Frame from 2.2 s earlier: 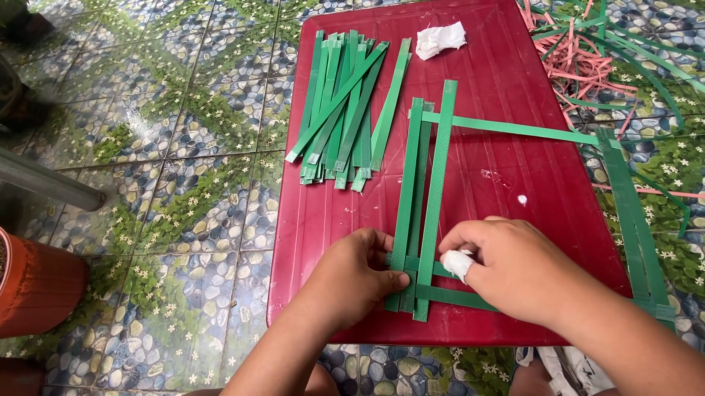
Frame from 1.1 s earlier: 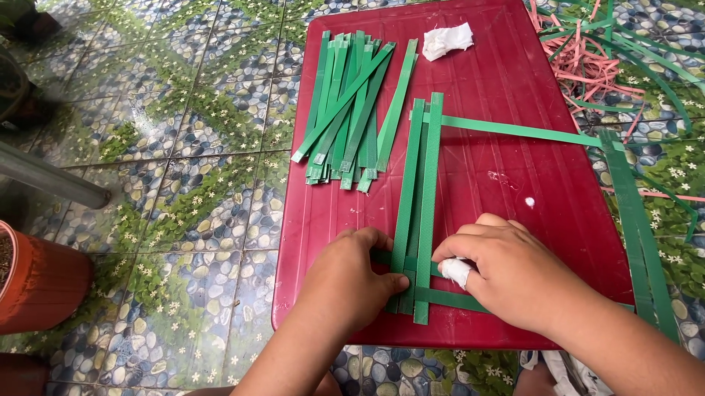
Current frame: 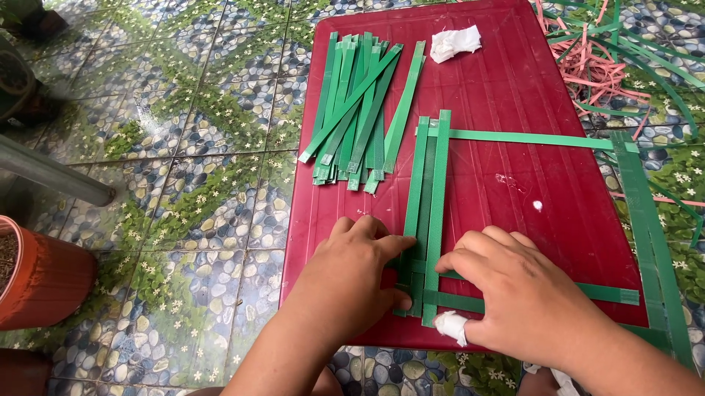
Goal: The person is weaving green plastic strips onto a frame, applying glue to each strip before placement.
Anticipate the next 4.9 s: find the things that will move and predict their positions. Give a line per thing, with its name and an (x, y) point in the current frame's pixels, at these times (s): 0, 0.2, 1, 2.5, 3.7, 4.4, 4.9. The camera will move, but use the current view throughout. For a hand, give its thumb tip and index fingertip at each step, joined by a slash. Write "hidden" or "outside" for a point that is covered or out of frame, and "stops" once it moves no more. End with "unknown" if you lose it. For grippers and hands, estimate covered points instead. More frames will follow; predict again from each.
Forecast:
light green plastic strip: (437, 215) (454, 216) (444, 218) (440, 207) stops
left hand: (409, 301)/(412, 237) (416, 311)/(416, 240) (416, 312)/(417, 241) (412, 315)/(398, 271) (418, 325)/(414, 250) stops
right hand: (456, 321)/(443, 276) (445, 331)/(438, 274) (453, 329)/(439, 256) (459, 326)/(436, 270) (465, 323)/(430, 251) (465, 323)/(432, 237) (464, 329)/(430, 246)

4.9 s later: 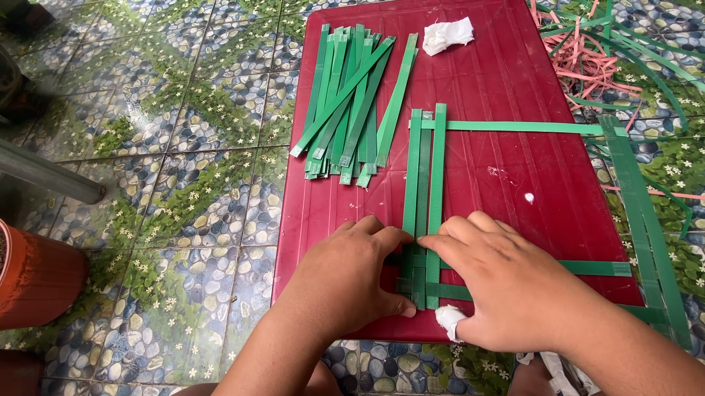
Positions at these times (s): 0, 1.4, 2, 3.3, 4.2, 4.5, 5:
green plastic strip frame: (514, 126) (514, 126) (518, 127) (523, 130) (498, 116) stops
left hand: (410, 318)/(406, 243) (412, 316)/(409, 238) (410, 316)/(405, 243) (409, 319)/(398, 260) (413, 314)/(388, 252) (412, 316)/(387, 249) (414, 315)/(392, 247)
right hand: (456, 321)/(423, 239) (467, 316)/(433, 247) (460, 305)/(433, 255) (468, 305)/(435, 255) (455, 294)/(436, 250) (459, 294)/(432, 247) (462, 295)/(433, 249)

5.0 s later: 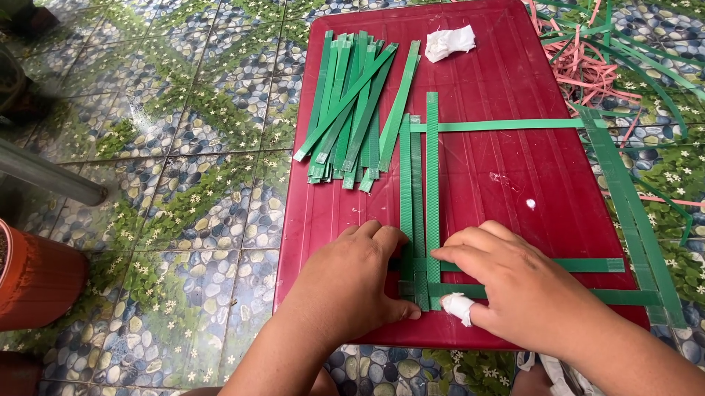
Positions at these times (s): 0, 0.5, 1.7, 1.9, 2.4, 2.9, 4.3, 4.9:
green plastic strip with taped ends: (371, 109) (371, 109) (370, 119) (416, 129) (517, 185) (484, 184) (521, 186) (510, 186)
left hand: (416, 320)/(394, 251) (373, 210)/(357, 192) (328, 187)/(335, 170) (336, 190)/(344, 177) (365, 219)/(379, 217) (354, 205)/(351, 201) (378, 224)/(382, 226) (368, 221)/(376, 226)
right hand: (463, 300)/(435, 254) (474, 257)/(459, 218) (515, 217)/(498, 187) (527, 201)/(500, 182) (566, 177)/(545, 167) (553, 170)/(539, 167) (564, 163)/(548, 166) (578, 163)/(557, 161)

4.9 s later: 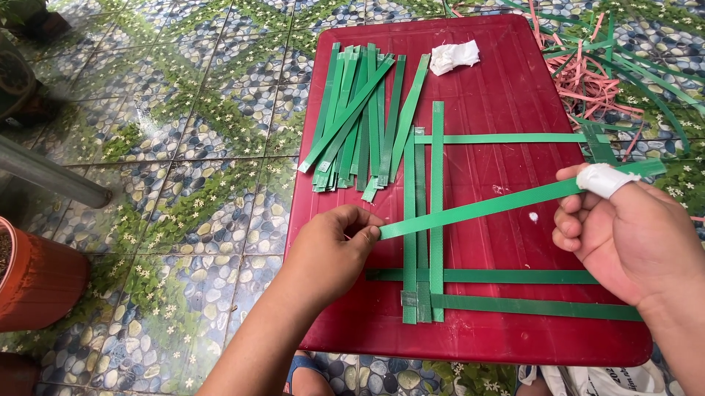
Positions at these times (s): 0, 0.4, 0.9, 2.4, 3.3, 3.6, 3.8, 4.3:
green plastic strip with taped ends: (515, 199) (483, 201) (436, 240) (410, 239) (405, 236) stops
left hand: (374, 230)/(381, 235) (371, 213)/(364, 219) (377, 253)/(388, 248) (423, 306)/(407, 232) (422, 306)/(404, 234) (426, 304)/(409, 225) stops
right hand: (583, 177)/(561, 175) (550, 194)/(537, 186) (488, 227)/(474, 221) (498, 213)/(464, 201) (462, 223)/(444, 227) (460, 232)/(444, 239) (460, 240)/(447, 253) (461, 252)/(450, 236)

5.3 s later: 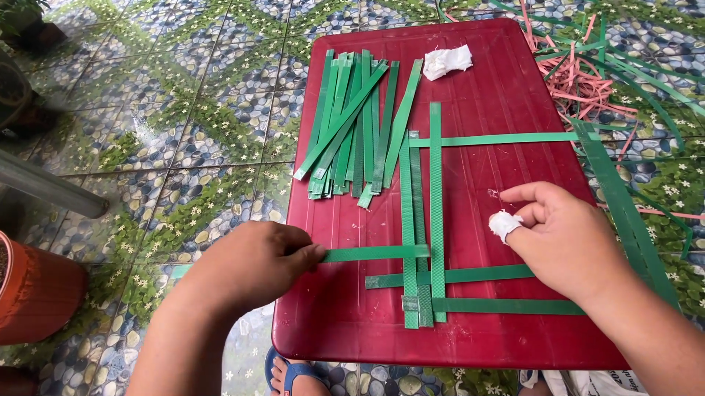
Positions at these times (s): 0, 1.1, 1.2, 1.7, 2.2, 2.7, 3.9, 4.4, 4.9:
light green plastic strip: (437, 211) (437, 211) (437, 211) (437, 211) (437, 211) (436, 211) (421, 213) (423, 214) (433, 219)
green plastic strip with taped ends: (308, 257) (393, 231) (404, 224) (316, 136) (301, 164) (289, 171) (405, 218) (422, 231) (420, 231)
left hand: (318, 251)/(301, 278) (376, 261)/(364, 234) (363, 243)/(359, 239) (385, 213)/(368, 212) (392, 217)/(393, 210) (377, 214)/(378, 208) (389, 266)/(387, 270) (406, 303)/(390, 267) (406, 304)/(386, 267)
right hand: (499, 226)/(499, 202) (500, 217)/(483, 199) (528, 232)/(507, 186) (467, 245)/(449, 246) (472, 253)/(448, 243) (475, 250)/(448, 239) (456, 271)/(442, 254) (435, 268)/(446, 249) (445, 272)/(452, 246)

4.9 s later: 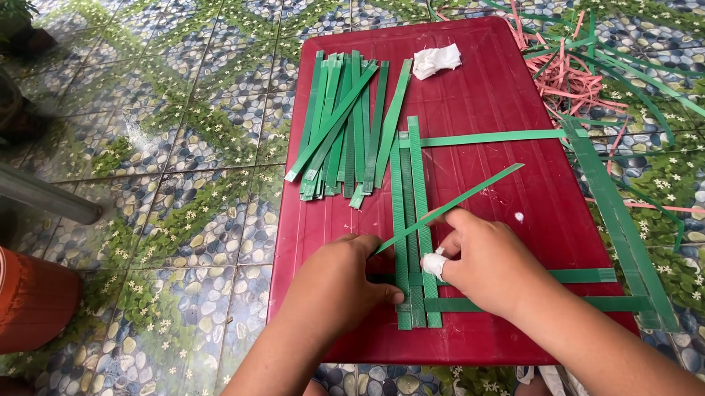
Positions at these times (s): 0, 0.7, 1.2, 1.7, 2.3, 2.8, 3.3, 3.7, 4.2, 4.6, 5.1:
dark green plastic strip: (489, 277) (489, 277) (489, 277) (489, 277) (473, 260) (475, 254) stops
green plastic strip with taped ends: (410, 230) (415, 232) (416, 239) (414, 238) (410, 237) (412, 250) (411, 248) (407, 249) (412, 245) stops
left hand: (398, 303)/(377, 267) (396, 302)/(397, 244) (398, 315)/(396, 241) (397, 314)/(393, 236) (397, 305)/(393, 236) (406, 316)/(400, 240) (404, 311)/(401, 238) (403, 303)/(399, 238) (398, 310)/(390, 240) stops
right hand: (436, 270)/(443, 244) (432, 322)/(413, 237) (447, 328)/(420, 246) (439, 329)/(419, 273) (427, 353)/(414, 325) (430, 323)/(411, 302) (436, 316)/(415, 294) (428, 328)/(414, 306) (440, 317)/(428, 283) (447, 317)/(424, 295) (442, 319)/(423, 295)

